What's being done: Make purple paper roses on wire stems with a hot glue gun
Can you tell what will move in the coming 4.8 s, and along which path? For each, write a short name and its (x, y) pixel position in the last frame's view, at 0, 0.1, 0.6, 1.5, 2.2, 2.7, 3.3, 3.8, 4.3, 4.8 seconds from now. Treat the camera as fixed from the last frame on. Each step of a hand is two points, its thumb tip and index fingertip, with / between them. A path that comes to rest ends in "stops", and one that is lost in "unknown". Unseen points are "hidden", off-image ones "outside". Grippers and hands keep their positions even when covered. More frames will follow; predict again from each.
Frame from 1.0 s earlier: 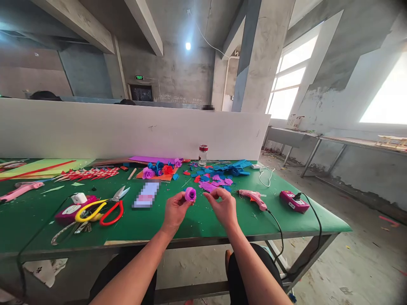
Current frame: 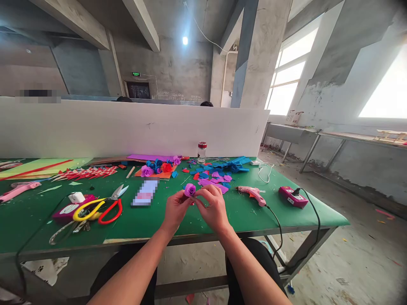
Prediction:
purple paper rose on wire stem: (189, 190) (189, 190) (190, 191) (195, 199) (179, 185) (176, 183) (176, 183) (174, 183) (169, 164) (179, 178)
left hand: (182, 195)/(180, 196) (182, 195)/(181, 196) (182, 196)/(182, 196) (180, 198)/(183, 197) (174, 190)/(172, 189) (172, 188)/(169, 189) (172, 188)/(170, 188) (171, 188)/(171, 188) (178, 174)/(176, 172) (191, 182)/(191, 183)
right hand: (179, 196)/(179, 196) (179, 196)/(178, 196) (180, 197)/(180, 197) (181, 202)/(178, 192) (202, 184)/(201, 188) (186, 194)/(184, 193) (179, 198)/(178, 202) (180, 190)/(171, 186) (212, 181)/(210, 181) (211, 187)/(210, 188)

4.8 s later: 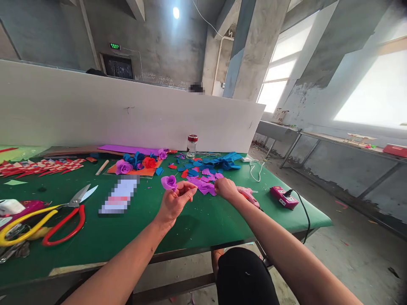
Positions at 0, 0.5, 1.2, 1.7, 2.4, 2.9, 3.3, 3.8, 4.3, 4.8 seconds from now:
purple paper rose on wire stem: (169, 182) (177, 177) (189, 189) (191, 191) stops
purple paper petal: (211, 190) (198, 197) (190, 206) stops
pink hot glue gun: (249, 195) (249, 195) (242, 192) (219, 196) (198, 199) (198, 199) (198, 199) (198, 199) (199, 199) (201, 197)
left hand: (184, 188)/(183, 189) (184, 193)/(182, 192) (174, 205)/(170, 204) (170, 209)/(170, 206) stops
right hand: (203, 188)/(201, 189) (188, 196)/(188, 202) (235, 192)/(236, 196) (213, 200)/(213, 209) (195, 207)/(194, 209) (193, 207)/(196, 211) (193, 207)/(200, 213) (193, 207)/(198, 212) (194, 206)/(199, 211) (198, 205)/(201, 208)

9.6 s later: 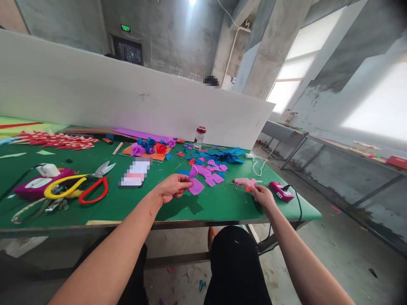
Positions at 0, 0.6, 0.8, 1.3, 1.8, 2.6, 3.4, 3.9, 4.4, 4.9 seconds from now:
purple paper rose on wire stem: (193, 171) (192, 171) (185, 165) (189, 173) (191, 166) (175, 169) (192, 173) (193, 170) stops
purple paper petal: (196, 186) (193, 186) (187, 180) (187, 188) (195, 183) (204, 162) (199, 164) stops
left hand: (183, 183)/(176, 184) (180, 182)/(176, 183) (174, 176)/(169, 177) (173, 181)/(170, 184) (178, 173)/(174, 173) (171, 172)/(171, 174) (178, 176)/(179, 180) stops
right hand: (235, 183)/(237, 189) (198, 171)/(191, 173) (186, 201)/(180, 208) (179, 178)/(178, 179) (186, 179)/(185, 184) (195, 161)/(189, 161) (188, 165)/(183, 167) stops

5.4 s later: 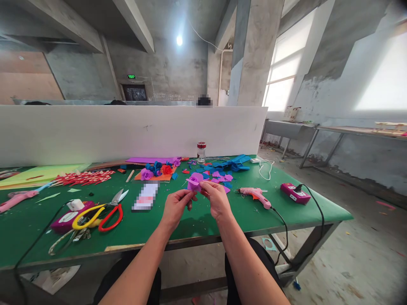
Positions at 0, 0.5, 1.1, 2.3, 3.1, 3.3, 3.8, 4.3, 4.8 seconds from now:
purple paper rose on wire stem: (194, 182) (194, 183) (189, 179) (187, 182) stops
left hand: (180, 191)/(182, 196) (181, 192)/(183, 195) (177, 188)/(179, 192) (171, 187)/(174, 184) stops
right hand: (185, 181)/(184, 185) (185, 182)/(184, 186) (177, 188)/(176, 185) (173, 190)/(171, 191) (172, 191)/(171, 194) (172, 192)/(171, 193) (174, 189)/(173, 186) stops

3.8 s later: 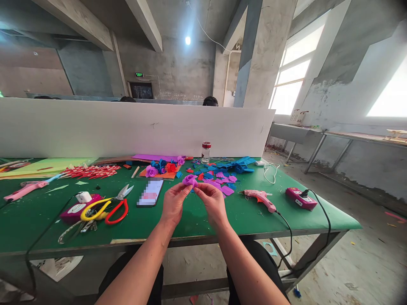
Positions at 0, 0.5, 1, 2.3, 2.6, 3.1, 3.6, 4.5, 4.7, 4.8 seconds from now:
purple paper rose on wire stem: (189, 180) (190, 180) (191, 181) (191, 181) (198, 184) (195, 201) (200, 189) (195, 180) (191, 180) (189, 179)
left hand: (178, 184)/(178, 181) (178, 184)/(177, 181) (179, 185)/(178, 182) (180, 186)/(179, 182) (170, 181)/(178, 185) (179, 192)/(181, 199) (168, 184)/(174, 186) (182, 188)/(181, 188) stops
right hand: (180, 187)/(180, 184) (181, 186)/(179, 184) (182, 186)/(180, 186) (181, 188)/(182, 186) (188, 189)/(188, 187) (188, 204)/(188, 201) (191, 196)/(192, 194) (187, 189)/(187, 187) (183, 188)/(183, 187) (182, 187)/(182, 187)

